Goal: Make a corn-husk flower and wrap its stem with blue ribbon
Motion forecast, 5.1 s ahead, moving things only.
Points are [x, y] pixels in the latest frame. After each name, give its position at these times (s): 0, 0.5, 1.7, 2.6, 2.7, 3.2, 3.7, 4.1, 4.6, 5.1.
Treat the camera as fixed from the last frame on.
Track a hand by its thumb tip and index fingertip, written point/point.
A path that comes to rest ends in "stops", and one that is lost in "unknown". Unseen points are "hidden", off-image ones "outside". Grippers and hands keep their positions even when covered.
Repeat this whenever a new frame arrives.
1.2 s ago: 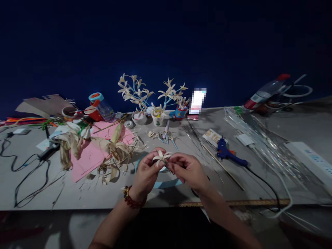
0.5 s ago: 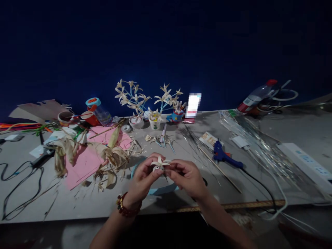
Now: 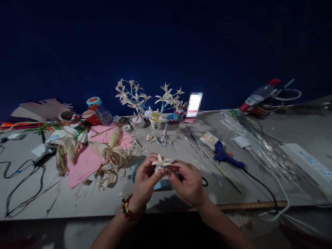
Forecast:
light blue ribbon: [160, 185] [163, 194] [164, 194] [164, 195] [162, 192] [162, 194] [159, 189] [161, 194] [159, 192] [161, 196]
right hand: [167, 171]/[166, 171] [163, 169]/[165, 173] [162, 170]/[166, 173] stops

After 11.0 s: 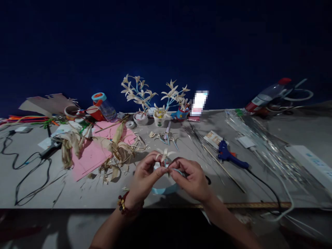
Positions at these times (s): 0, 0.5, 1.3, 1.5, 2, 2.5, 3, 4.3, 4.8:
corn-husk flower on wire stem: [164, 158] [159, 159] [161, 159] [161, 159] [161, 158] [165, 159] [166, 159] [157, 161] [154, 167]
light blue ribbon: [164, 190] [166, 191] [163, 182] [162, 184] [164, 187] [165, 184] [165, 187] [166, 183] [172, 181]
left hand: [165, 167]/[162, 166] [166, 168]/[164, 168] [165, 167]/[161, 166] [167, 170]/[165, 171] [167, 168]/[167, 169] [167, 167]/[165, 169] [167, 167]/[165, 169] [160, 168]/[158, 170] [162, 170]/[164, 170]
right hand: [169, 171]/[171, 173] [167, 174]/[171, 174] [169, 172]/[171, 175] [167, 177]/[170, 177] [167, 175]/[173, 177] [170, 173]/[171, 178] [167, 174]/[171, 179] [176, 174]/[173, 173] [180, 195]/[175, 195]

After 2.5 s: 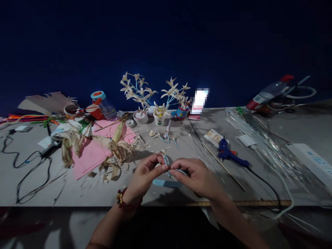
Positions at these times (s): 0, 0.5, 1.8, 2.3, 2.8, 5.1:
corn-husk flower on wire stem: [165, 158] [166, 158] [156, 160] [154, 166] [151, 161] [151, 158]
light blue ribbon: [164, 183] [165, 186] [166, 182] [172, 180] [172, 180] [162, 178]
blue hot glue gun: [227, 152] [227, 152] [227, 152] [227, 152] [230, 152] [196, 195]
left hand: [167, 166]/[164, 168] [167, 166]/[165, 168] [160, 167]/[157, 169] [161, 169]/[163, 169] [160, 167]/[159, 165] [159, 164]/[157, 167]
right hand: [170, 172]/[171, 176] [167, 172]/[171, 178] [176, 173]/[173, 172] [180, 193]/[175, 193] [237, 162]/[234, 156] [196, 200]/[190, 186]

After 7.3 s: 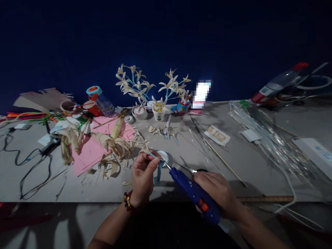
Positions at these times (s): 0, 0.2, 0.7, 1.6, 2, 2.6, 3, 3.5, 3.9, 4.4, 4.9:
corn-husk flower on wire stem: [149, 153] [148, 153] [148, 153] [149, 153] [154, 151] [160, 150] [158, 151] [159, 154] [162, 159] [163, 161] [156, 153]
light blue ribbon: [159, 173] [158, 173] [158, 173] [160, 173] [164, 172] [168, 169] [171, 174] [183, 176] [184, 167] [181, 166] [181, 165]
blue hot glue gun: [196, 193] [195, 192] [196, 193] [232, 154] stops
left hand: [158, 158]/[153, 161] [158, 158]/[153, 161] [157, 158]/[152, 161] [159, 159]/[154, 161] [163, 159]/[158, 160] [169, 157]/[164, 159] [167, 158]/[162, 160] [168, 164]/[167, 165] [171, 166]/[171, 167] [173, 167]/[175, 169] [165, 161]/[164, 163]
right hand: [196, 191]/[193, 188] [197, 187]/[194, 188] [196, 190]/[193, 188] [235, 160]/[234, 154] [234, 154]/[234, 149] unknown

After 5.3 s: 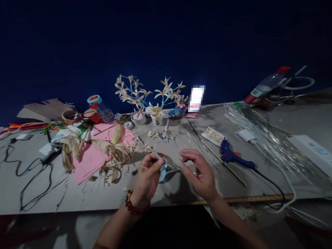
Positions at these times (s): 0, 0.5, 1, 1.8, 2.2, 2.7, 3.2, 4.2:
corn-husk flower on wire stem: [157, 155] [157, 154] [150, 154] [155, 164] [155, 166] [161, 181] [165, 180] [153, 155]
light blue ribbon: [163, 172] [166, 165] [167, 167] [173, 168] [172, 168] [173, 168] [171, 170] [165, 170]
left hand: [163, 161]/[159, 161] [162, 157]/[158, 158] [160, 159]/[159, 158] [163, 165]/[165, 166] [162, 166]/[164, 166] [168, 173]/[168, 172] [167, 178]/[169, 173] [163, 163]/[161, 163]
right hand: [182, 165]/[180, 156] [165, 167]/[170, 172] [170, 167]/[174, 169] [175, 161]/[175, 165] unknown

